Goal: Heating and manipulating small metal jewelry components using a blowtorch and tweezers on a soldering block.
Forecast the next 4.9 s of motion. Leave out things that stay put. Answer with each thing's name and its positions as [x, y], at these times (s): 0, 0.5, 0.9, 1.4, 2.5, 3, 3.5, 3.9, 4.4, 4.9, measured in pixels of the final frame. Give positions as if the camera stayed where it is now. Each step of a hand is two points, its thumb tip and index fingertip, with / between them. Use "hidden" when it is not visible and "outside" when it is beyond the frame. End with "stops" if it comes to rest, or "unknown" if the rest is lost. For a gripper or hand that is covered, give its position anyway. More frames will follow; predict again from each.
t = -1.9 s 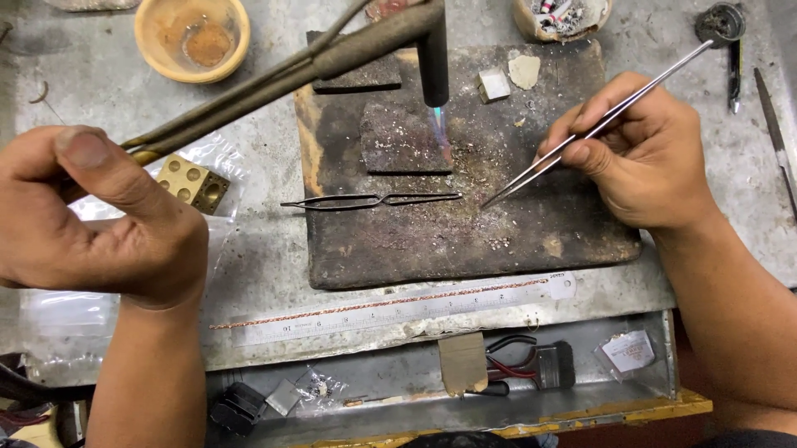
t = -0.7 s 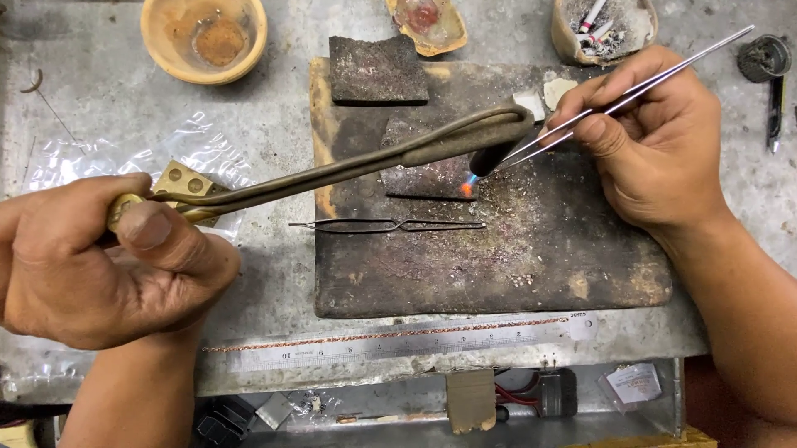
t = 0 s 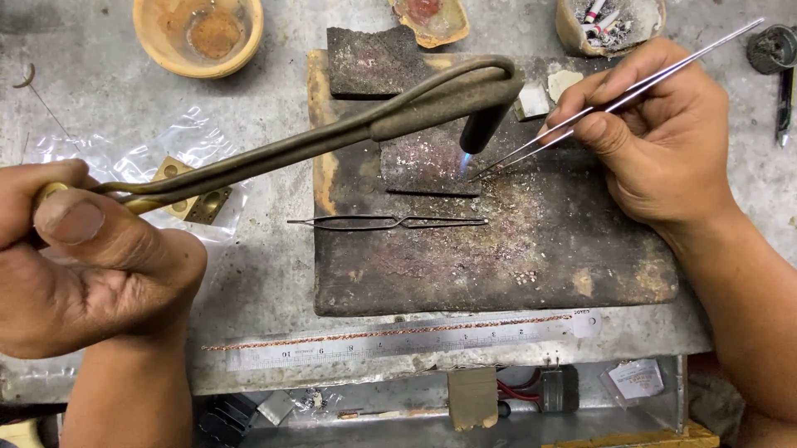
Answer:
brass gas blowtorch: [303, 146] [309, 151] [318, 177] [320, 181] [315, 173] [315, 169] [319, 202] [318, 192] [316, 187] [317, 199]
left hand: [53, 199]/[87, 175] [67, 210]/[90, 175] [87, 237]/[81, 194] [100, 229]/[97, 203] [85, 238]/[81, 192] [83, 231]/[82, 187] [88, 250]/[74, 231] [89, 243]/[90, 214] [88, 248]/[73, 201] [82, 250]/[82, 223]
right hand: [581, 122]/[611, 95] [578, 118]/[615, 92] [570, 124]/[607, 98] [568, 125]/[607, 99] [569, 121]/[606, 98] [570, 121]/[606, 99] [564, 126]/[598, 102] [567, 124]/[600, 104] [575, 114]/[602, 96] [566, 123]/[593, 105]

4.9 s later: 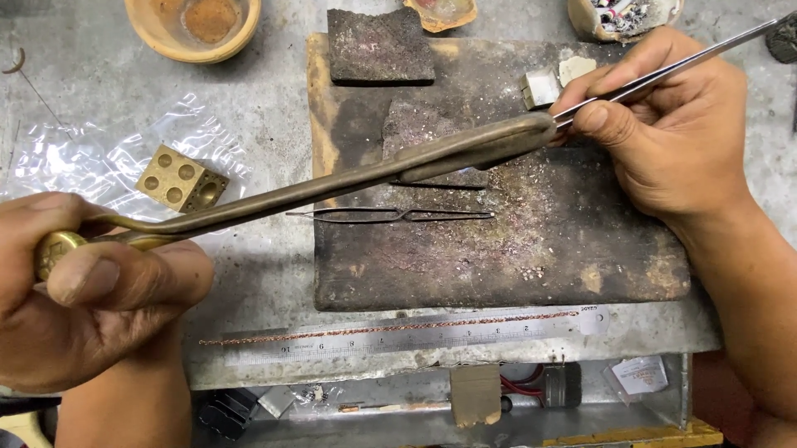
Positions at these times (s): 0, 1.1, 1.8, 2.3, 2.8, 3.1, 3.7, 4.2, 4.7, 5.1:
brass gas blowtorch: [318, 189] [277, 153] [323, 166] [323, 162] [326, 163] [323, 153] [292, 123] [285, 104] [289, 102] [291, 102]
left hand: [71, 241]/[71, 212] [15, 244]/[50, 248] [93, 213]/[90, 191] [106, 174]/[111, 203] [147, 187]/[113, 241] [124, 170]/[116, 214] [39, 192]/[71, 162] [20, 180]/[62, 165] [29, 178]/[70, 161] [27, 171]/[69, 157]
right hand: [579, 111]/[608, 92] [581, 111]/[613, 90] [589, 113]/[623, 83] [590, 111]/[620, 82] [602, 105]/[633, 77] [602, 112]/[631, 81] [599, 115]/[628, 85] [599, 110]/[632, 80] [599, 113]/[631, 82] [594, 110]/[630, 82]

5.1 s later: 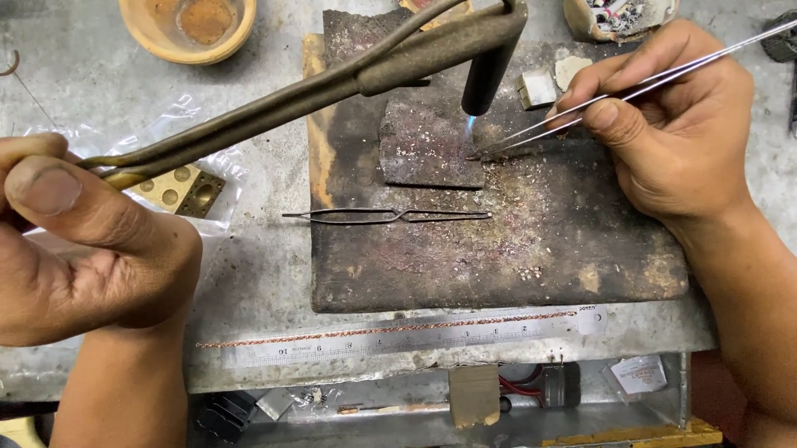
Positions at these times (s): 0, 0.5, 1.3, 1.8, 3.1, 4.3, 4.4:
brass gas blowtorch: [286, 103] [299, 140] [312, 153] [313, 152] [320, 169] [350, 190] [351, 190]
long silver tweezers: [635, 91] [629, 90] [628, 90] [632, 87] [634, 93] [654, 97] [653, 98]
left hand: [19, 175]/[63, 160] [47, 192]/[81, 176] [75, 201]/[93, 168] [75, 204]/[89, 163] [101, 206]/[106, 200] [116, 250]/[133, 223] [115, 251]/[134, 223]
right hand: [590, 110]/[625, 82] [590, 108]/[626, 81] [586, 108]/[623, 83] [589, 106]/[624, 82] [600, 116]/[625, 91] [617, 114]/[643, 91] [617, 112]/[641, 91]

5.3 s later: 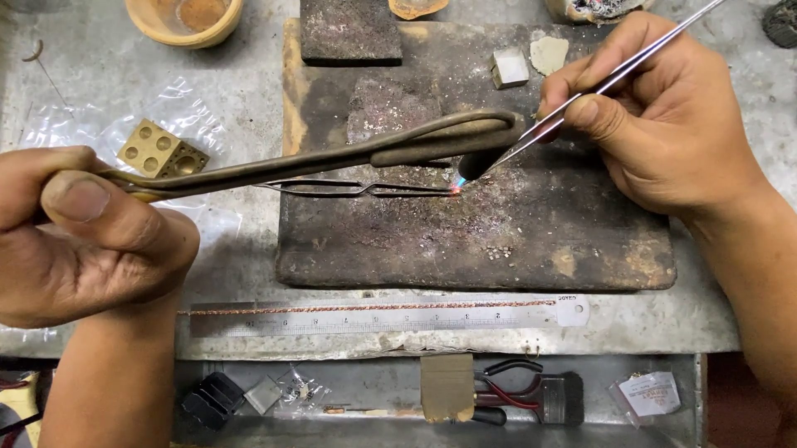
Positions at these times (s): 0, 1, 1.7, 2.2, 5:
brass gas blowtorch: [301, 163] [294, 154] [292, 173] [289, 184] [271, 141]
long silver tweezers: [600, 88] [590, 96] [584, 103] [578, 108] [570, 111]
left hand: [64, 178]/[89, 157] [46, 173]/[92, 168] [45, 190]/[86, 231] [42, 224]/[72, 255] [32, 191]/[78, 242]
right hand: [567, 108]/[594, 79] [564, 114]/[591, 85] [563, 122]/[587, 85] stops

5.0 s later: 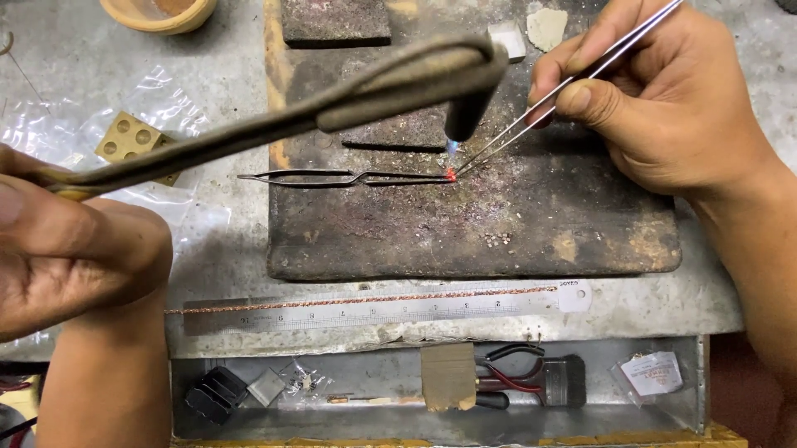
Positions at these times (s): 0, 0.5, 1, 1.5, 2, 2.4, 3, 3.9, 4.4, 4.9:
brass gas blowtorch: [255, 129] [289, 167] [273, 146] [291, 168] [293, 172] [292, 168] [292, 169] [295, 152] [287, 128] [271, 103]
long silver tweezers: [570, 87] [572, 86] [570, 88] [574, 86] [573, 87] [573, 86] [573, 86] [578, 81] [602, 62] [614, 70]
left hand: outside/[56, 243] [15, 203]/[66, 247] [8, 191]/[59, 242] [24, 199]/[76, 221] [24, 200]/[71, 214] [25, 201]/[73, 219] [26, 198]/[81, 219] [35, 178]/[68, 173] [14, 156]/[61, 146] outside/[56, 127]
right hand: [562, 102]/[584, 61] [561, 100]/[586, 60] [560, 100]/[585, 62] [562, 99]/[586, 60] [561, 100]/[585, 61] [562, 99]/[584, 60] [562, 101]/[585, 61] [560, 97]/[587, 56] [573, 92]/[595, 56] [611, 62]/[614, 49]

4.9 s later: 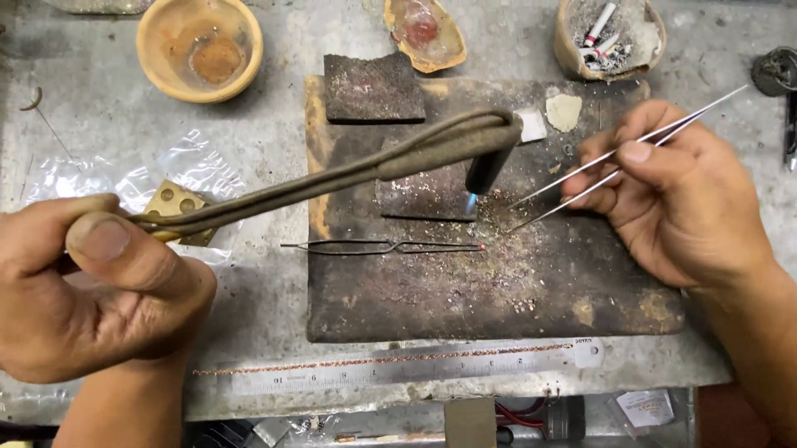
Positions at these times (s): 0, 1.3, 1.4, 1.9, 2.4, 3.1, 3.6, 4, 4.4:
brass gas blowtorch: [318, 183] [344, 239] [346, 245] [342, 239] [316, 201] [161, 149] [196, 119] [319, 193] outside
long silver tweezers: [625, 158] [621, 162] [621, 163] [621, 164] [627, 154] [611, 148] [624, 146] [627, 150] [609, 143]
left hand: [85, 221]/[117, 213] [153, 232]/[145, 298] [147, 238]/[148, 293] [148, 232]/[143, 294] [70, 234]/[116, 248] outside outside [40, 269]/[72, 244] outside
right hand: [622, 151]/[625, 141] [596, 171]/[602, 168] [594, 172]/[602, 168] [596, 171]/[601, 167] [603, 160]/[613, 155] [616, 132]/[615, 140] [628, 131]/[625, 140] [620, 150]/[610, 142] [609, 138]/[600, 138]

